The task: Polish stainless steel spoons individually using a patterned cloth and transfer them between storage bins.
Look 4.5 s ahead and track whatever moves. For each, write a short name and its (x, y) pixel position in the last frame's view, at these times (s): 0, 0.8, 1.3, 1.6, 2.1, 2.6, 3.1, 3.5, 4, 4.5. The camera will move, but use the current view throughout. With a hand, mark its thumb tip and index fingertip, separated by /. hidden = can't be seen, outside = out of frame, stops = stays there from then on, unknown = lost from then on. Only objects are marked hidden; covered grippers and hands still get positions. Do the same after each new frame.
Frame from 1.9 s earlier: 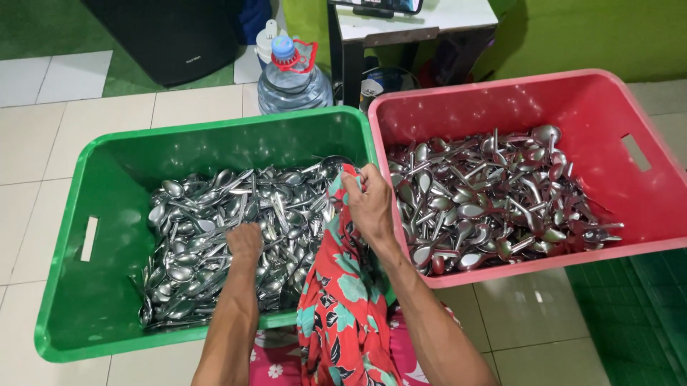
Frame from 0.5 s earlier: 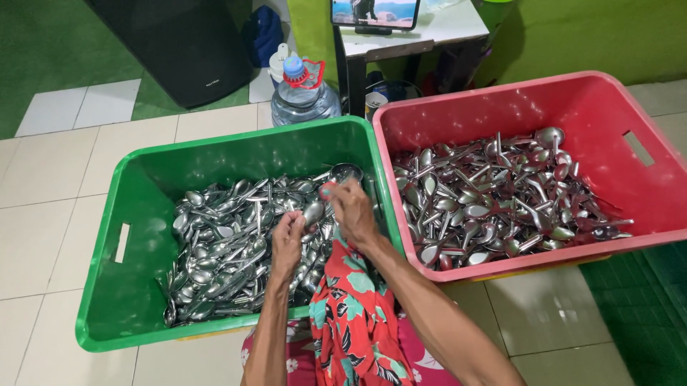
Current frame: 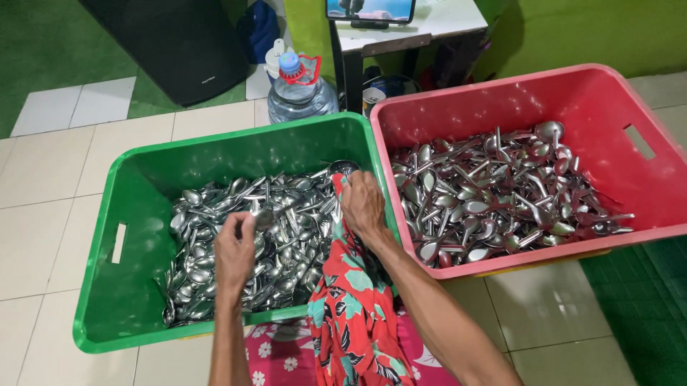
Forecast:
steel spoon: (255, 222) (279, 209) (274, 209) (266, 212) (249, 213) (275, 183) (292, 163) (277, 179) (280, 186) (304, 197)
left hand: (251, 222)/(256, 225) (277, 197)/(274, 202) (247, 191)/(253, 197) (233, 186)/(240, 193) (205, 188)/(214, 191) (245, 194)/(262, 190) (335, 233)/(330, 230) (298, 186)/(305, 178) (276, 201)/(294, 199) (302, 222)/(315, 236)
right hand: (346, 186)/(350, 184) (299, 227)/(287, 204) (288, 220)/(286, 224) (287, 225)/(288, 229) (295, 235)/(297, 240) (313, 202)/(312, 203) (327, 192)/(326, 192) (318, 200)/(317, 199) (344, 188)/(340, 175) (309, 205)/(303, 201)

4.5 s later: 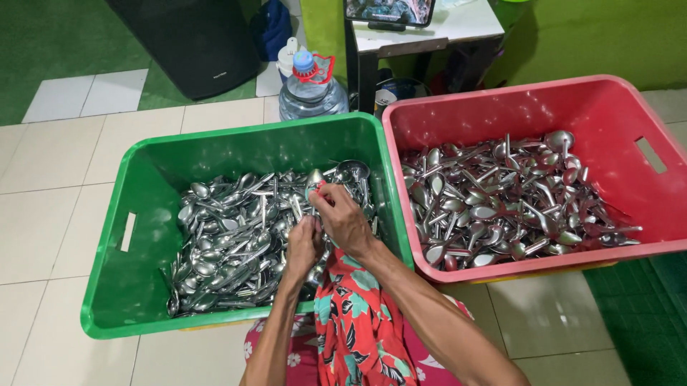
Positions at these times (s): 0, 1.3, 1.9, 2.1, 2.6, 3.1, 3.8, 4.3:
red floral cloth: (354, 316) (354, 301) (355, 316) (356, 314) (355, 316) (356, 313) (354, 307) (359, 317)
steel spoon: (312, 195) (325, 212) (322, 216) (324, 215) (324, 220) (311, 208) (327, 210) (328, 190)
left hand: (309, 220)/(321, 234) (313, 231)/(322, 239) (314, 230)/(321, 236) (315, 231)/(324, 237) (317, 232)/(324, 240) (306, 229)/(315, 228) (316, 228)/(324, 239) (316, 226)/(319, 203)
right hand: (317, 203)/(312, 199) (357, 184)/(355, 180) (328, 206)/(329, 204) (337, 194)/(338, 195) (340, 195)/(335, 200) (330, 198)/(325, 197) (344, 184)/(340, 183) (332, 198)/(334, 192)

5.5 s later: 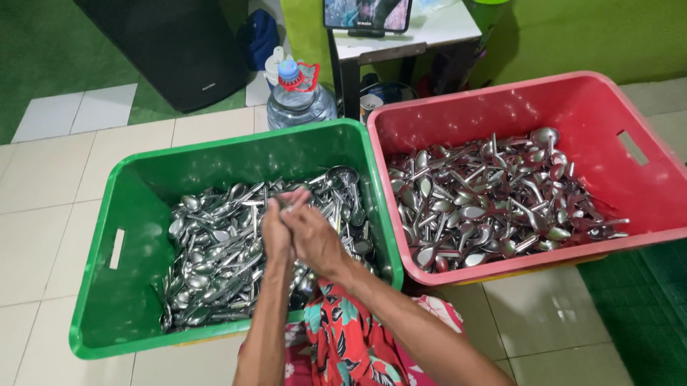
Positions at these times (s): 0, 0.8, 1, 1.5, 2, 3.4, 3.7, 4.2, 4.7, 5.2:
red floral cloth: (346, 335) (347, 330) (349, 291) (342, 289) (345, 292) (343, 282) (345, 284) (351, 283) (348, 271) (347, 255)
steel spoon: (283, 204) (439, 150) hidden hidden hidden hidden hidden hidden hidden hidden
left hand: (270, 198)/(295, 194) (307, 167)/(308, 156) (297, 203)/(294, 201) (339, 211)/(334, 219) (277, 203)/(289, 206) (304, 212)/(312, 210) (302, 204)/(314, 222) (278, 203)/(282, 203) (280, 228)/(279, 229) (284, 223)/(279, 226)
right hand: (285, 228)/(277, 221) (315, 227)/(312, 227) (358, 171)/(367, 162) (362, 184)/(369, 159) (324, 205)/(318, 208) (329, 194)/(319, 183) (319, 204)/(326, 187) (368, 166)/(368, 179) (395, 158)/(375, 162) (356, 161)/(364, 168)

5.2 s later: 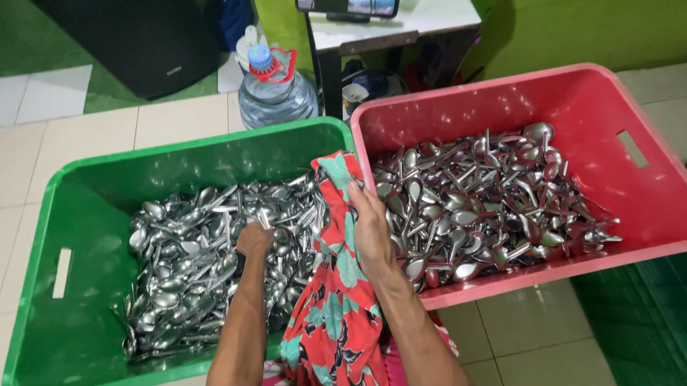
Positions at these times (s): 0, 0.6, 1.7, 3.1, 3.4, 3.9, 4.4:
red floral cloth: (336, 289) (340, 316) (335, 359) (334, 355) (334, 353) (336, 345) (336, 343)
steel spoon: hidden (263, 219) (291, 239) (294, 236) (292, 239) (303, 237) (290, 229)
left hand: (267, 231)/(261, 234) (265, 239)/(276, 234) (283, 255)/(293, 268) (286, 255)/(289, 272) (285, 255)/(291, 277) (291, 259)/(293, 279) (271, 254)/(291, 265)
right hand: (344, 183)/(353, 184) (337, 190)/(342, 175) (292, 228)/(279, 219) (299, 226)/(289, 205) (308, 225)/(296, 200) (326, 213)/(313, 197) (332, 208)/(322, 192)

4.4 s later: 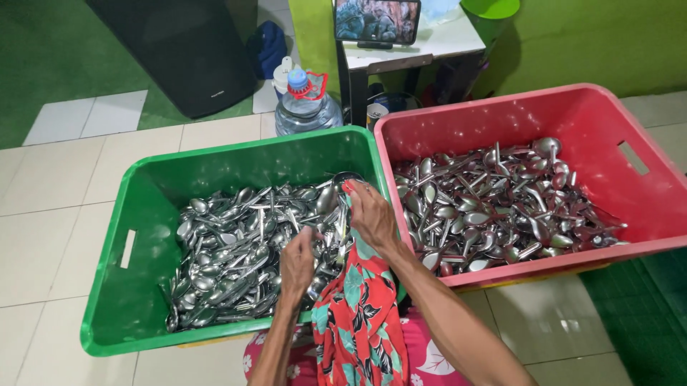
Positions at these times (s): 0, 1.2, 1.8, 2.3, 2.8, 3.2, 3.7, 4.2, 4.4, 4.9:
steel spoon: (320, 212) (324, 224) (296, 212) (313, 204) (316, 214) (311, 210) (308, 200) (309, 191) (305, 199) (341, 185)
left hand: (304, 232)/(319, 245) (319, 240)/(323, 249) (296, 229)/(306, 236) (314, 226)/(324, 236) (313, 229)/(323, 241) (317, 229)/(328, 238) (309, 221)/(319, 233) (306, 211)/(315, 225) (306, 223)/(314, 235) (331, 239)/(320, 220)
right hand: (357, 193)/(349, 181) (336, 205)/(337, 207) (351, 197)/(348, 199) (334, 202)/(332, 200) (353, 208)/(351, 211) (350, 202)/(350, 226) (329, 203)/(320, 203) (338, 256)/(330, 241) (326, 235)/(323, 230) (352, 207)/(346, 217)

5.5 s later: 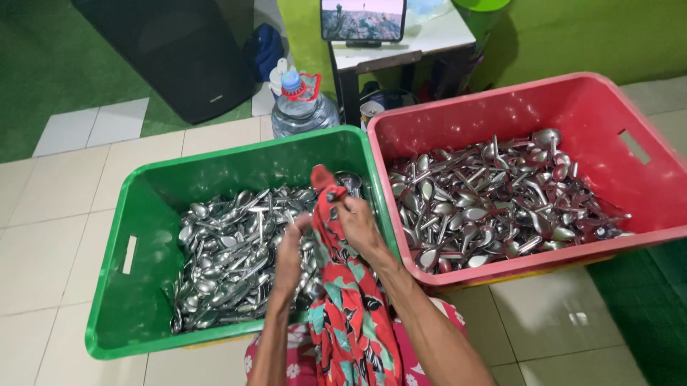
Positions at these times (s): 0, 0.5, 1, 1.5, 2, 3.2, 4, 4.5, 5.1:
red floral cloth: (351, 298) (345, 310) (348, 309) (350, 293) (348, 316) (342, 316) (347, 315) (351, 322) (349, 332)
steel spoon: (324, 189) (279, 217) (277, 217) (322, 214) (326, 197) (242, 218) (299, 231) (308, 242) (390, 169)
left hand: (298, 223)/(321, 218) (260, 193)/(280, 201) (242, 200)/(265, 203) (294, 242)/(313, 256) (308, 244)/(313, 258) (259, 225)/(273, 211) (291, 253)/(313, 258) (302, 263)/(310, 263) (335, 196)/(342, 182)
right hand: (335, 207)/(334, 226) (301, 239)/(314, 256) (310, 235)/(312, 252) (371, 198)/(358, 209) (324, 210)/(318, 210) (308, 237)/(302, 245) (335, 193)/(330, 195) (321, 203)/(316, 205) (308, 238)/(311, 242)

